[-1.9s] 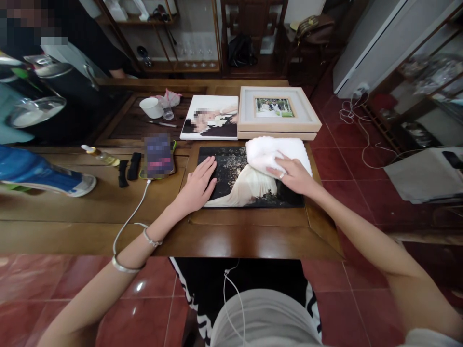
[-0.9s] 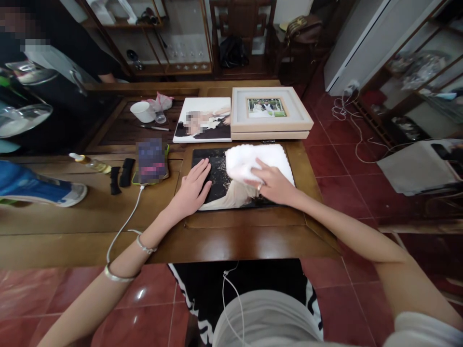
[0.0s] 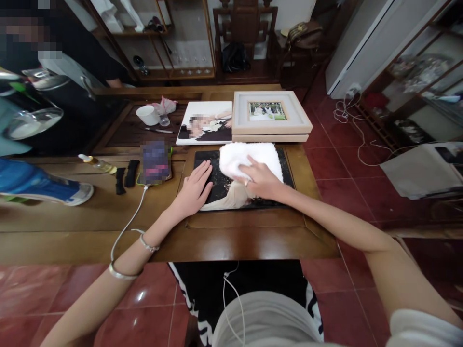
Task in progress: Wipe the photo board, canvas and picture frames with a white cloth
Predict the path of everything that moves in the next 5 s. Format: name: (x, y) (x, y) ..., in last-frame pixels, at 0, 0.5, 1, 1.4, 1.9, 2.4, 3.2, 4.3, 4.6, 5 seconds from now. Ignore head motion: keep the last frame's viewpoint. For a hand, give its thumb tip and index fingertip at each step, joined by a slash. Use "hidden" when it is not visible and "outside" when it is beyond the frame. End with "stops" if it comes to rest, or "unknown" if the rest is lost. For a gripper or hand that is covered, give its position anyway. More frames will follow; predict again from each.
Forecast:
white fluffy cloth: (250, 162) (247, 183) (244, 164) (244, 198) (238, 165) (257, 176) (247, 154) (277, 155) (280, 198) (276, 155)
right hand: (239, 178)/(239, 181) (238, 203)/(237, 204) (232, 183)/(230, 183) (241, 226)/(234, 223) (225, 183)/(223, 184) (249, 192)/(253, 198) (233, 152)/(238, 160) (280, 173)/(260, 173) (283, 220)/(263, 226) (280, 176)/(261, 173)

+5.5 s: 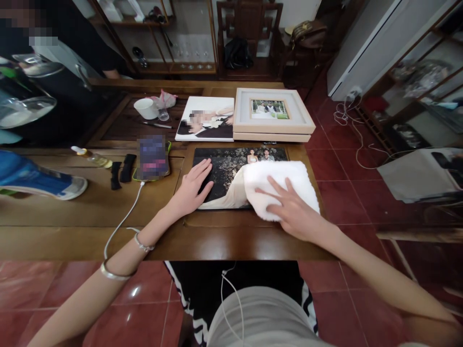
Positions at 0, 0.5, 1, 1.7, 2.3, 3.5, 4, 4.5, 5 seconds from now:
white fluffy cloth: (281, 189) (278, 159) (283, 193) (268, 151) (260, 172) (246, 167) (266, 173) (233, 196) (260, 165)
left hand: (213, 183)/(216, 164) (213, 183)/(218, 165) (213, 183)/(217, 164) (213, 183)/(216, 164) (211, 181)/(217, 164) (211, 181)/(217, 163) (212, 181)/(217, 163) (202, 177)/(207, 156) (214, 182)/(217, 164)
right hand: (287, 213)/(267, 217) (283, 179)/(263, 174) (289, 219)/(269, 219) (267, 171)/(251, 164) (260, 192)/(241, 187) (244, 188)/(224, 185) (263, 196)/(243, 192) (228, 218)/(213, 224) (260, 186)/(244, 185)

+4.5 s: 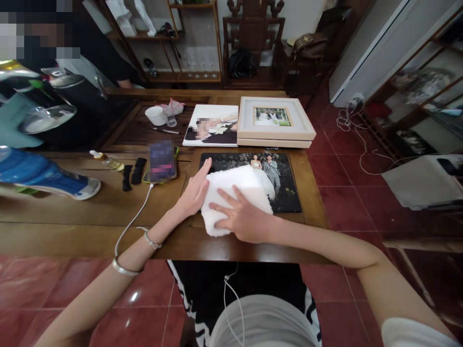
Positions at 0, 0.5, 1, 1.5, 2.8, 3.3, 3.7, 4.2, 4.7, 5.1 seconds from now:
white fluffy cloth: (236, 199) (262, 169) (229, 153) (285, 165) (288, 218) (276, 156) (273, 215) (263, 159) (254, 202) (248, 157)
left hand: (208, 180)/(212, 160) (218, 185)/(222, 168) stops
right hand: (231, 220)/(217, 225) (263, 189)/(247, 189) (229, 166)/(215, 164) (290, 187)/(276, 185) (297, 245)/(277, 249) (278, 174)/(264, 173) (277, 241)/(256, 241) (258, 176)/(244, 168) (256, 226)/(238, 227) (245, 175)/(229, 169)

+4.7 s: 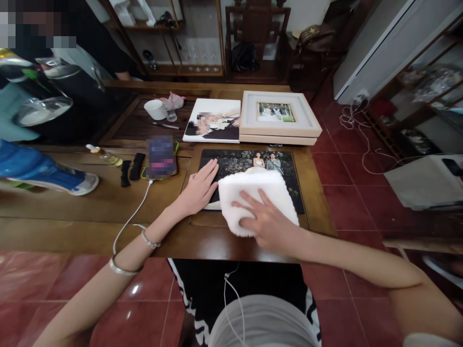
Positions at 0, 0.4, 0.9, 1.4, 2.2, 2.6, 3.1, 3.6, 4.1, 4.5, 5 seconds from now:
white fluffy cloth: (256, 200) (251, 154) (254, 195) (246, 169) (266, 166) (220, 149) (274, 154) (282, 157) (282, 203) (289, 161) (290, 206)
right hand: (258, 225)/(239, 226) (247, 173)/(230, 166) (258, 218)/(236, 217) (243, 189)/(225, 187) (267, 185)/(251, 184) (219, 160)/(206, 162) (274, 173)/(263, 172) (280, 178)/(264, 172) (288, 233)/(265, 230) (286, 181)/(270, 174) (299, 237)/(278, 236)

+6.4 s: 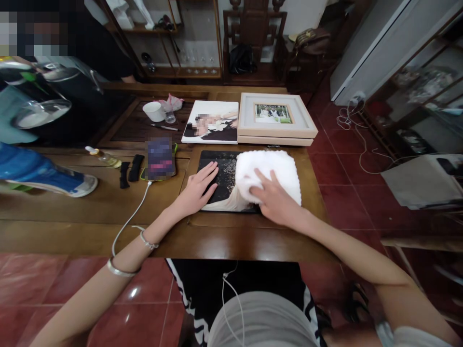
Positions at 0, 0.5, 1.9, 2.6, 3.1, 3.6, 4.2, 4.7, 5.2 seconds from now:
white fluffy cloth: (268, 177) (260, 170) (253, 204) (238, 180) (274, 188) (222, 154) (288, 162) (285, 178) (288, 186)
left hand: (217, 185)/(223, 168) (217, 184)/(223, 168) (216, 183)/(221, 167) (207, 180)/(210, 157) (219, 185)/(222, 168) stops
right hand: (267, 201)/(248, 197) (258, 191)/(240, 185) (257, 232)/(236, 232) (232, 204)/(214, 201) (282, 214)/(263, 212) (215, 159)/(203, 158) (290, 183)/(275, 178) (291, 201)/(274, 198) (291, 212)/(275, 208)

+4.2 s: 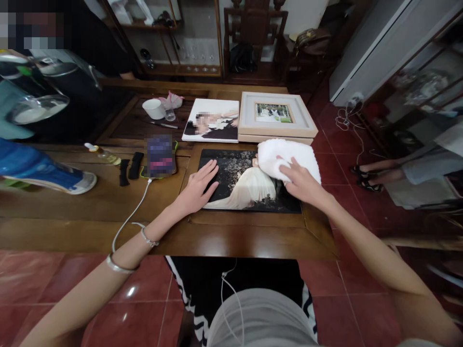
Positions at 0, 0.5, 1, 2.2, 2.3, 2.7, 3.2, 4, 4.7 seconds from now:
white fluffy cloth: (288, 161) (285, 177) (288, 184) (284, 209) (285, 198) (284, 158) (283, 200) (273, 211) (277, 194)
right hand: (290, 182)/(275, 176) (291, 200)/(274, 196) (291, 211)/(275, 207) (298, 243)/(279, 245) (295, 226)/(278, 225) (283, 178)/(268, 173) (294, 229)/(275, 232) (285, 242)/(265, 247) (282, 220)/(264, 221)

